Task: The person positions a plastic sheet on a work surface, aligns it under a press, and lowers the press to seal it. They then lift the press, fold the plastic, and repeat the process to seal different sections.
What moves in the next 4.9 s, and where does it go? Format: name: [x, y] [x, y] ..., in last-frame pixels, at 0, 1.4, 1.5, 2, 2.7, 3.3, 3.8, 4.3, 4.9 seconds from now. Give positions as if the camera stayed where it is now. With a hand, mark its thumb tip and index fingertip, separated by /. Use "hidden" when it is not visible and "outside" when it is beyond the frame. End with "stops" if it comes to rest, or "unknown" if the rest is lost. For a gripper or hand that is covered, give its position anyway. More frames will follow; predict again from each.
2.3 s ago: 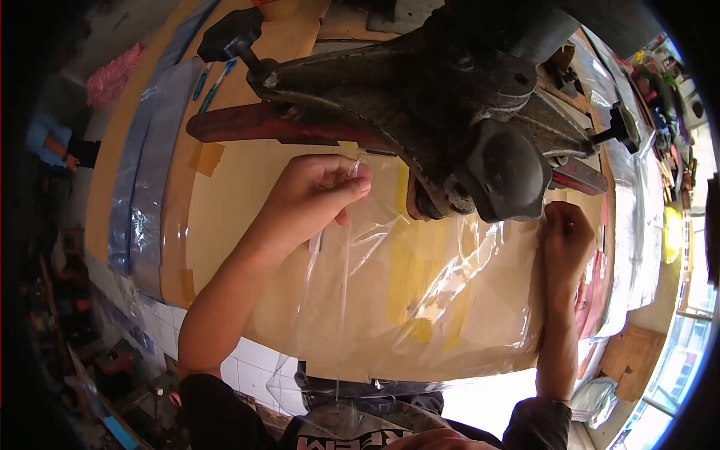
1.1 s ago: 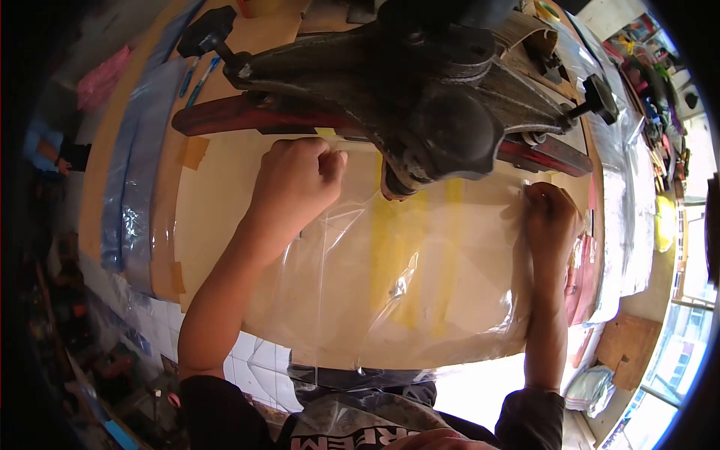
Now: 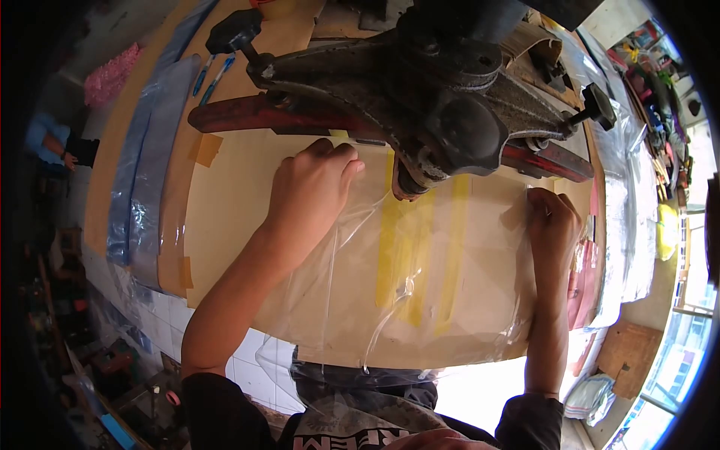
left hand: [352, 159]/[342, 160] [337, 174]/[358, 154] [336, 172]/[358, 153] [337, 172]/[357, 149] [334, 173]/[353, 154] [334, 171]/[354, 151] [336, 172]/[356, 151] [329, 173]/[348, 151] [332, 171]/[348, 149]

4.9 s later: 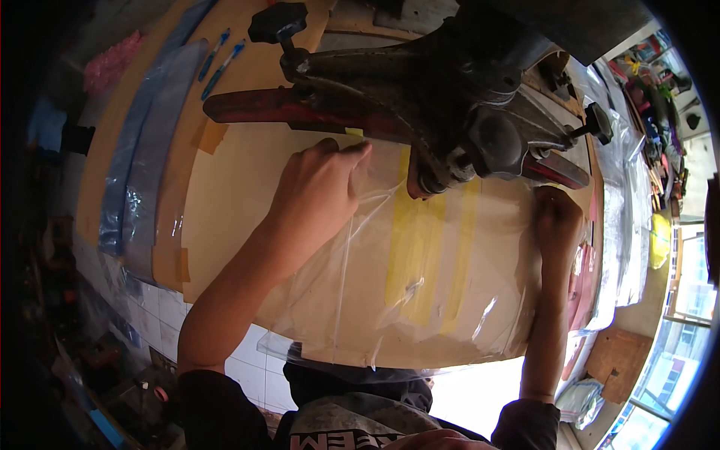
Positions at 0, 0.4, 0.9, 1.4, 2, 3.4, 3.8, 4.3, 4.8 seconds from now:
clear plastic sheet: [425, 268] [423, 263] [425, 260] [431, 264] [431, 264] [431, 264] [431, 264] [431, 264] [426, 245]
left hand: [347, 164]/[364, 142] [347, 165]/[366, 146] [354, 172]/[370, 148] [201, 251]/[204, 232] [177, 262]/[186, 237] [171, 265]/[182, 242] [172, 264]/[184, 242] [171, 268]/[184, 246] [346, 180]/[333, 156]
right hand: [552, 199]/[542, 186] [551, 199]/[544, 190] [554, 202]/[550, 194] [605, 300]/[588, 307] [606, 303]/[586, 312] [605, 303]/[584, 314] [604, 304]/[585, 315] [601, 304]/[584, 309] [553, 228]/[557, 215]

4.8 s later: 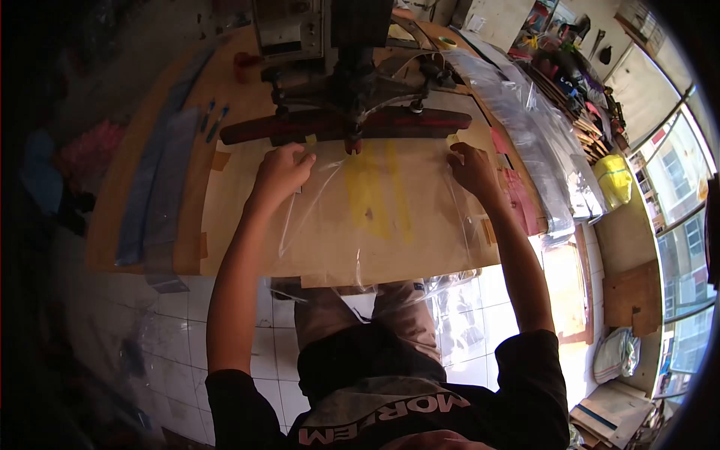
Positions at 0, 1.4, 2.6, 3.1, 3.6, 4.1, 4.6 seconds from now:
clear plastic sheet: [379, 208] [412, 252] [490, 302] [574, 314] [531, 303] [571, 300] [544, 322]
left hand: [310, 151]/[301, 147] [319, 218]/[318, 226] [452, 375]/[449, 341] [532, 335]/[564, 305] [548, 267]/[559, 280] [592, 230]/[598, 213] [558, 328]/[565, 332]
right hand: [452, 150]/[454, 145] [531, 212]/[516, 223] [584, 210]/[571, 209] [628, 166]/[626, 184] [529, 231]/[503, 205] [622, 381]/[671, 296] [625, 301]/[657, 239]

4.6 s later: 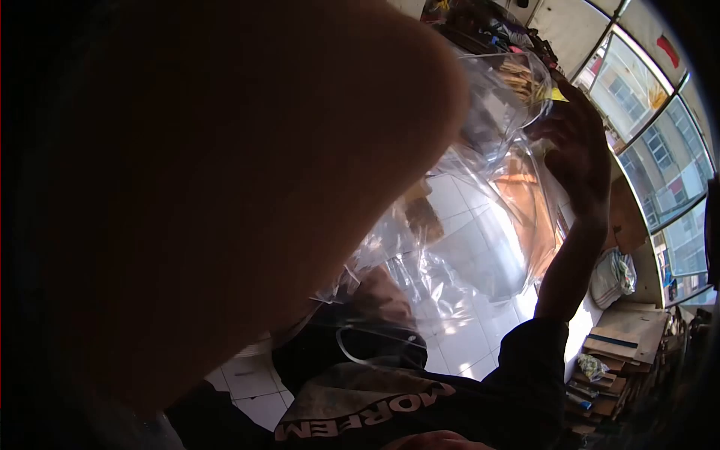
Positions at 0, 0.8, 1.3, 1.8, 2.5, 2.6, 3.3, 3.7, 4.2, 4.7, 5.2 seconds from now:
clear plastic sheet: [461, 214] [310, 209] [285, 203] [311, 211] [285, 205] [286, 204] [279, 199] [277, 194] [274, 194] [278, 196] [282, 197]
left hand: [360, 135]/[365, 133] [228, 182]/[232, 169] [211, 193]/[189, 179] [244, 217]/[231, 221] [202, 181]/[195, 179] [201, 184]/[192, 180] [196, 179]/[195, 173] [200, 176]/[200, 174] [200, 176]/[207, 176] [197, 175]/[206, 173] [191, 175]/[202, 174]
right hand: [548, 154]/[559, 80] [387, 132]/[383, 126] [398, 97]/[388, 90] [402, 101]/[397, 95] [357, 138]/[355, 130] [356, 143]/[357, 136] [354, 129]/[349, 126] [352, 128]/[345, 129] [366, 120]/[358, 126] [381, 117]/[372, 124] [395, 120]/[385, 126]

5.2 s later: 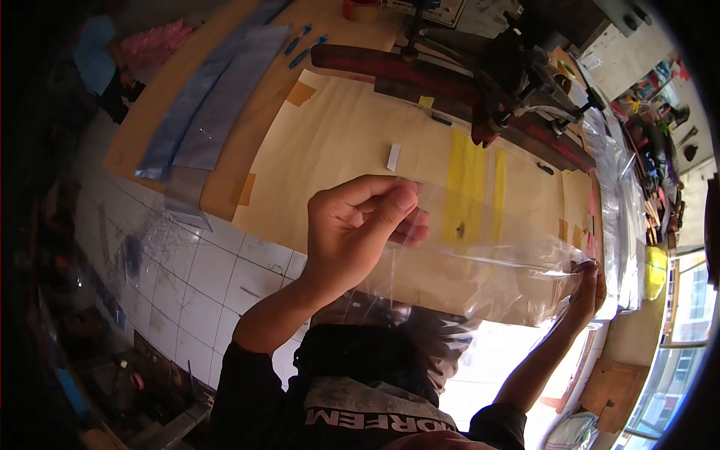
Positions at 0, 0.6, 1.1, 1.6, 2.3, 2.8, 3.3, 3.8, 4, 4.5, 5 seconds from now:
clear plastic sheet: [472, 276] [471, 277] [483, 267] [487, 266] [488, 272] [515, 299] [513, 320] [478, 273] [480, 255] [477, 244] [477, 224]
left hand: [409, 190]/[416, 188] [402, 185]/[411, 185] [370, 143]/[378, 147] [372, 147]/[375, 148] [389, 162]/[389, 160] [397, 166]/[396, 162] [398, 177]/[402, 170] [430, 154]/[423, 162] [432, 131]/[423, 130] [429, 136]/[425, 133] [425, 131]/[420, 123]
right hand: [594, 264]/[582, 260] [595, 268]/[585, 261] [586, 255]/[584, 241] [586, 253]/[581, 242] [590, 249]/[582, 246] [628, 300]/[617, 285] [632, 291]/[623, 284] [569, 220]/[562, 229] [562, 198]/[557, 205] [554, 197]/[551, 198] [551, 182]/[553, 189]

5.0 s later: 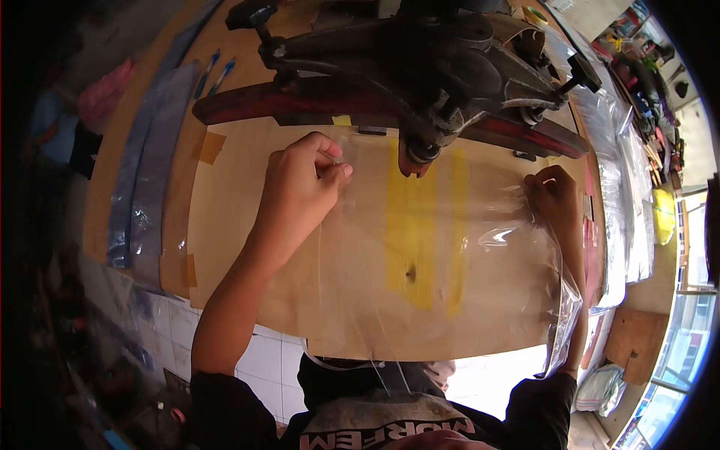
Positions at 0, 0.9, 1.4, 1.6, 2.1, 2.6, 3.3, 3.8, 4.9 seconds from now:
clear plastic sheet: [433, 259] [432, 265] [428, 257] [430, 255] [431, 255] [441, 264] [454, 275] [450, 275] [448, 269]
left hand: [343, 163]/[335, 153] [338, 161]/[340, 169] stops
right hand: [532, 175]/[536, 182] [552, 183]/[542, 188] [556, 187]/[545, 188] [560, 188]/[549, 187] [562, 190]/[553, 186] [564, 191]/[555, 190] [559, 192]/[553, 183] [550, 187]/[537, 186] [556, 186]/[543, 189]

